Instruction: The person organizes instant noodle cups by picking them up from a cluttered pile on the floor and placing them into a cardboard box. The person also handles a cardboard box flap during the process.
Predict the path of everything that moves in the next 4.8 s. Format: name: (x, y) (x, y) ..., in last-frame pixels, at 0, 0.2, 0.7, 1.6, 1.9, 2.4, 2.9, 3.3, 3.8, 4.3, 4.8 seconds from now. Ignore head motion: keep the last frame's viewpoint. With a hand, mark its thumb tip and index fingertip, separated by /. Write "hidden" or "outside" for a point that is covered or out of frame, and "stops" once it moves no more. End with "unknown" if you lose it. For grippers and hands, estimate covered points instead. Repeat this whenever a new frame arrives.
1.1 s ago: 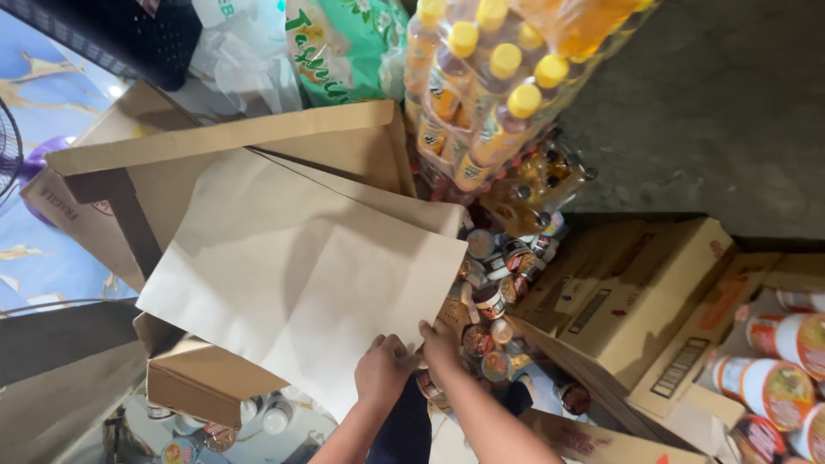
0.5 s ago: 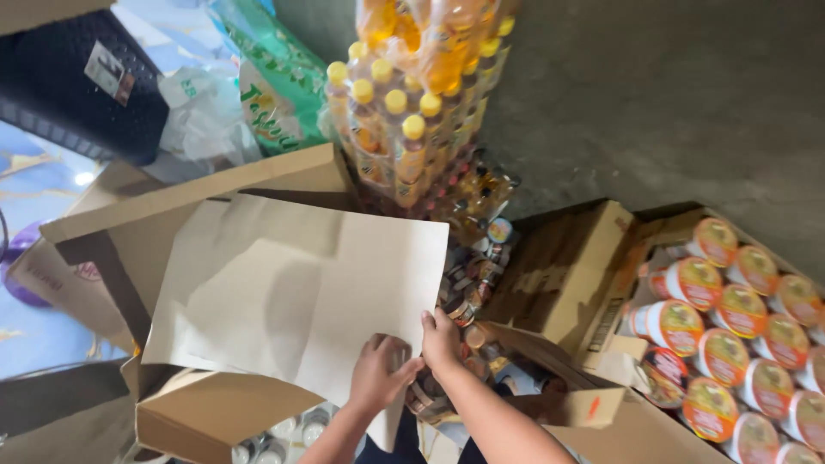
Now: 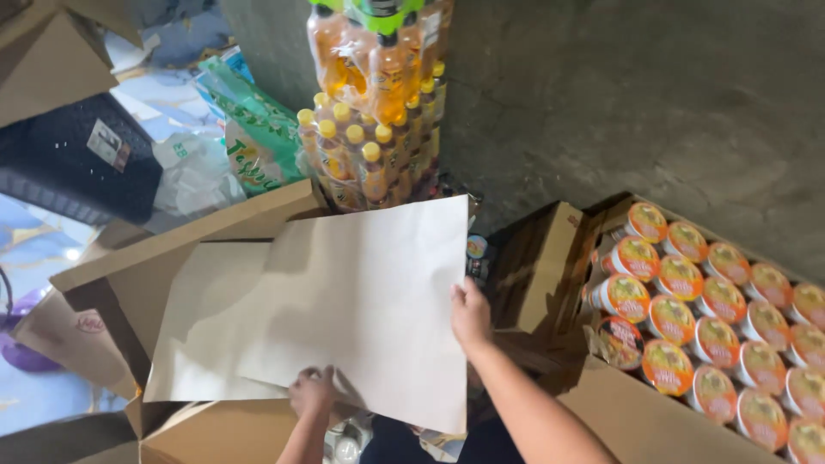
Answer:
pale paper liner sheet: (365, 309) (384, 304) (391, 306) (481, 264) (457, 280) (435, 286) (438, 289) (498, 217) (544, 146) (505, 193) (479, 208)
pale paper liner sheet: (217, 322) (217, 322) (217, 322) (265, 255) (283, 255) (270, 265) (296, 250) (397, 221) (472, 132) (498, 171) (469, 190)
left hand: (334, 364)/(316, 365) (326, 366)/(335, 383) (326, 358)/(318, 356) (366, 314)/(361, 311) (382, 306)/(379, 292) (371, 317)/(365, 299) (365, 312)/(373, 271) (442, 309)/(459, 271) (492, 264)/(505, 230) (475, 242)/(489, 210) (450, 251)/(457, 230)
right hand: (454, 286)/(456, 285) (475, 277)/(477, 279) (522, 273)/(526, 274) (502, 231)/(507, 218) (461, 251)/(473, 228) (435, 279)/(433, 267) (449, 274)/(449, 260) (474, 243)/(474, 250) (535, 166)/(530, 159) (503, 185)/(509, 203) (455, 213)/(463, 221)

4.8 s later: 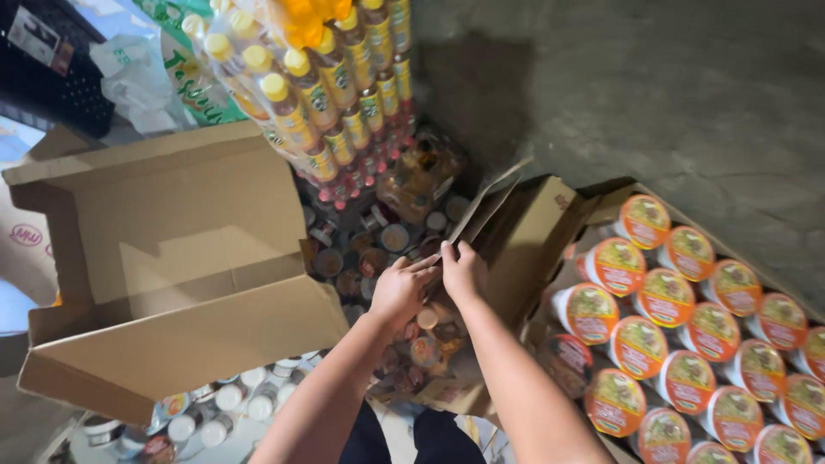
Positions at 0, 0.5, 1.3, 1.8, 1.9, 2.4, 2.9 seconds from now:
pale paper liner sheet: (483, 229) (433, 238) (427, 254) stops
pale paper liner sheet: (464, 222) (404, 225) (385, 227) stops
empty open cardboard box: (174, 264) (174, 264) (190, 244) (173, 262) (171, 271) (173, 292) (278, 303)
left hand: (426, 290)/(439, 268) (346, 274)/(344, 261) (256, 309)/(264, 305) (238, 339)/(245, 335) (233, 342)/(242, 330) (293, 371)/(307, 333) (351, 425)/(390, 374)
right hand: (445, 241)/(455, 250) (395, 231)/(417, 209) (320, 331)/(323, 315) (309, 334)/(316, 339) (301, 342)/(311, 343) (375, 356)/(427, 315) (554, 363)/(574, 332)

